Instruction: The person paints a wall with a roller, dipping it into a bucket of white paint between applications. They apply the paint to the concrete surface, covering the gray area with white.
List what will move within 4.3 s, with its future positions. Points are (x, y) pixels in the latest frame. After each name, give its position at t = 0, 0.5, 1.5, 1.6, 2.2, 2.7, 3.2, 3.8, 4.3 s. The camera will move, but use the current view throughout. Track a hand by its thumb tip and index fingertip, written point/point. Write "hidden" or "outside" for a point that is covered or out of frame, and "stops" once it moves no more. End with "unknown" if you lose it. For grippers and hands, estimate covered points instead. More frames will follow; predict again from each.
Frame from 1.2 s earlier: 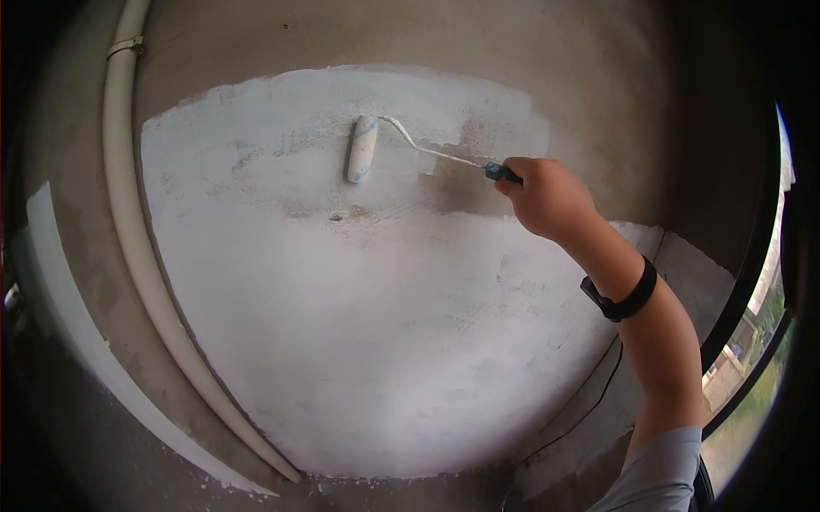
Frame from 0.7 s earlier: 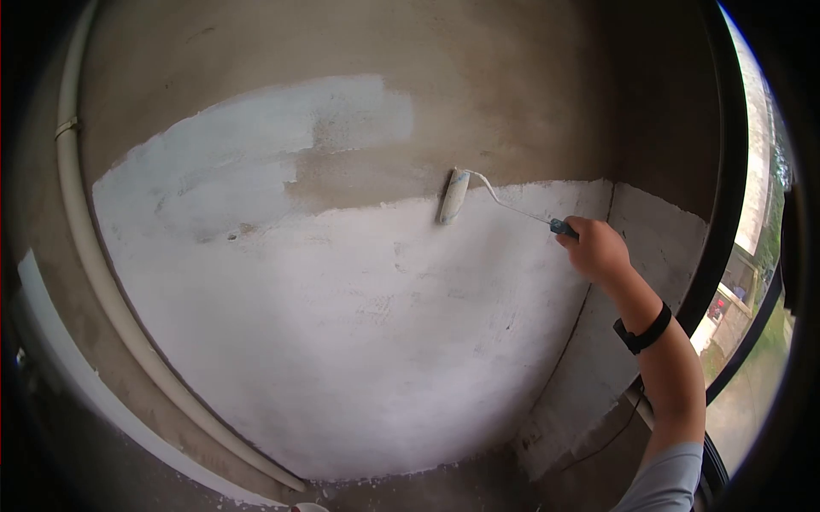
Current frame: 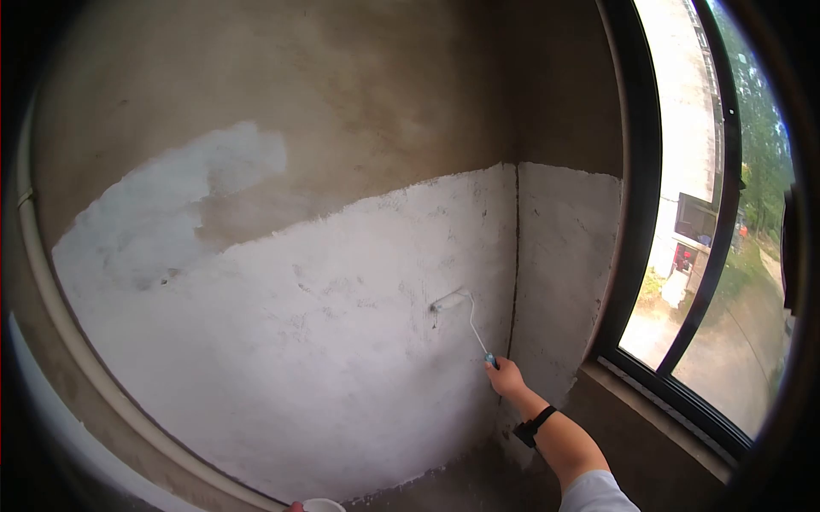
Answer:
small paint roller with blue handle: (471, 320) (390, 449) outside outside (343, 505) outside outside outside (342, 511)
white paint bucket: (323, 506) outside outside outside outside outside outside outside outside
left hand: (300, 502)/(309, 511) outside outside outside (302, 509)/outside outside outside outside (295, 509)/outside
right hand: (489, 363)/(494, 368) (427, 472)/(433, 480) outside outside/(379, 511) (394, 502)/(393, 498) outside outside outside/(399, 511) outside/(393, 509)

